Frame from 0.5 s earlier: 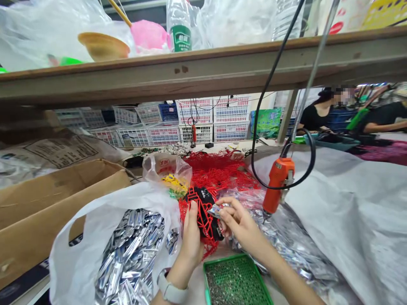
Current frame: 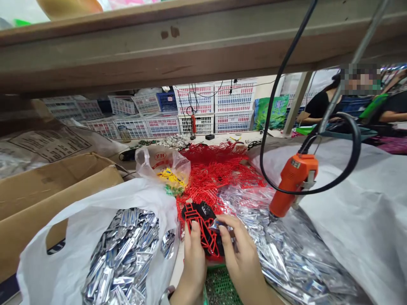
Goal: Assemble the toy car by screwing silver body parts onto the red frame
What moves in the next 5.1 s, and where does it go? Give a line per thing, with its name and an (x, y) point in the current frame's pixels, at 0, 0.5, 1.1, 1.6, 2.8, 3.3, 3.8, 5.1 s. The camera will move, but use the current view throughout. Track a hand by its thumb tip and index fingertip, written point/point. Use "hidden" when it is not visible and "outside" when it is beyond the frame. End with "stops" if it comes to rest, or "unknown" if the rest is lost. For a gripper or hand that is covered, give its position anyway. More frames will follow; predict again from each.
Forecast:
red and black toy car: hidden hidden (201, 220) (217, 219) (212, 212) (203, 210) (201, 229) (180, 294)
orange electric screwdriver: (293, 185) (293, 185) (293, 185) (293, 185) (293, 185) (293, 185) (293, 185) (308, 249)
silver side panel: (218, 225) (214, 218) (224, 213) hidden (229, 212) (224, 212) (203, 232) (175, 285)
right hand: (223, 227)/(215, 218) (214, 225)/(205, 213) (227, 211)/(226, 208) (234, 211)/(230, 212) (232, 220)/(231, 218) (228, 225)/(225, 223) (316, 232)/(327, 228) (260, 260)/(265, 253)

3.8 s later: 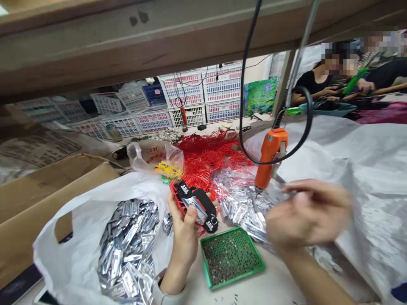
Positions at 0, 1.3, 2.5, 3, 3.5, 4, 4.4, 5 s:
red and black toy car: (194, 206) (182, 260) (186, 266) (185, 265) (187, 265) (187, 263) stops
orange electric screwdriver: (270, 158) (277, 210) (253, 218) (245, 219) (249, 222) (288, 215) (285, 214) (294, 229)
silver side panel: (196, 208) (177, 254) (182, 259) (181, 259) (184, 258) stops
left hand: (188, 203)/(175, 187) (177, 245)/(158, 234) (191, 251)/(167, 238) (190, 251)/(166, 240) (193, 252)/(167, 239) (193, 247)/(168, 237) (192, 247)/(167, 237) (189, 247)/(168, 237)
right hand: (285, 191)/(290, 185) (244, 222)/(248, 216) (214, 229)/(221, 222) (201, 234)/(208, 228) (203, 230)/(210, 225) (250, 222)/(256, 218) (249, 222)/(255, 218) (259, 227)/(267, 221)

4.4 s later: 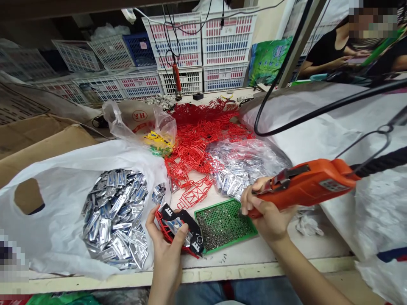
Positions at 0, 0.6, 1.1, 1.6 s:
orange electric screwdriver: (300, 187) (332, 199) (295, 201) (297, 202)
right hand: (249, 194)/(256, 191) (265, 200)/(278, 195) (216, 216)/(227, 211) (209, 217)/(222, 211)

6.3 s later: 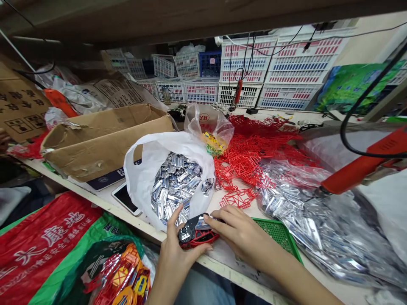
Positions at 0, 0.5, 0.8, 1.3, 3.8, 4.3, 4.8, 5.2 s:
silver striped top panel: hidden hidden hidden hidden hidden hidden (267, 213) (213, 233)
left hand: (210, 241)/(180, 206) (212, 244)/(187, 210) stops
right hand: (214, 231)/(203, 220) (210, 238)/(201, 228) (212, 239)/(202, 230) (208, 234)/(200, 227) unknown

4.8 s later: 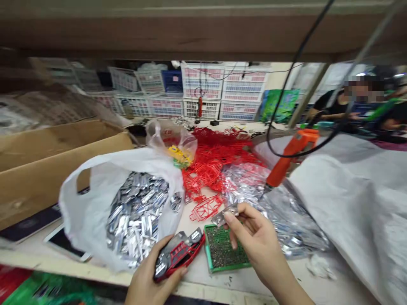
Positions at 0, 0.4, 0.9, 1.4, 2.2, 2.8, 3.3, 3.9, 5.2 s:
red and black toy car: hidden (175, 256) (176, 254) (172, 256) (173, 252) (175, 252) (181, 249) (179, 251) (181, 248)
orange electric screwdriver: (289, 158) (289, 158) (289, 158) (289, 158) (289, 158) (289, 158) (289, 158) (293, 193) (266, 195)
silver striped top panel: (225, 216) (180, 252) (184, 249) (179, 252) (177, 251) (177, 251) (182, 247) stops
right hand: (224, 215)/(230, 222) (185, 250)/(184, 255) (193, 238)/(184, 251) (185, 257)/(180, 256) (185, 260)/(179, 252) (191, 255)/(177, 251) (302, 188)/(307, 179) (255, 199)/(260, 192) (246, 187)/(252, 185)

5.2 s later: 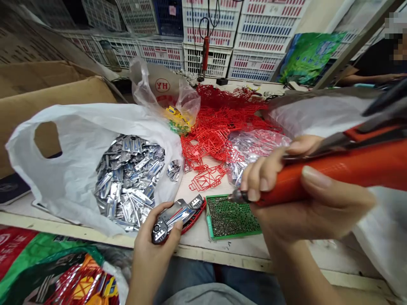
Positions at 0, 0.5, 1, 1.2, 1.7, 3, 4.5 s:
left hand: (177, 218)/(171, 206) (177, 221)/(172, 205) (176, 220)/(182, 209) (175, 219)/(182, 212) (175, 218)/(182, 214) (175, 220)/(176, 214) (175, 219)/(174, 212)
right hand: (290, 158)/(298, 156) (188, 174)/(202, 168) (212, 174)/(206, 164) (214, 174)/(202, 163) (207, 189)/(208, 170) (154, 187)/(172, 176) (296, 193)/(293, 182)

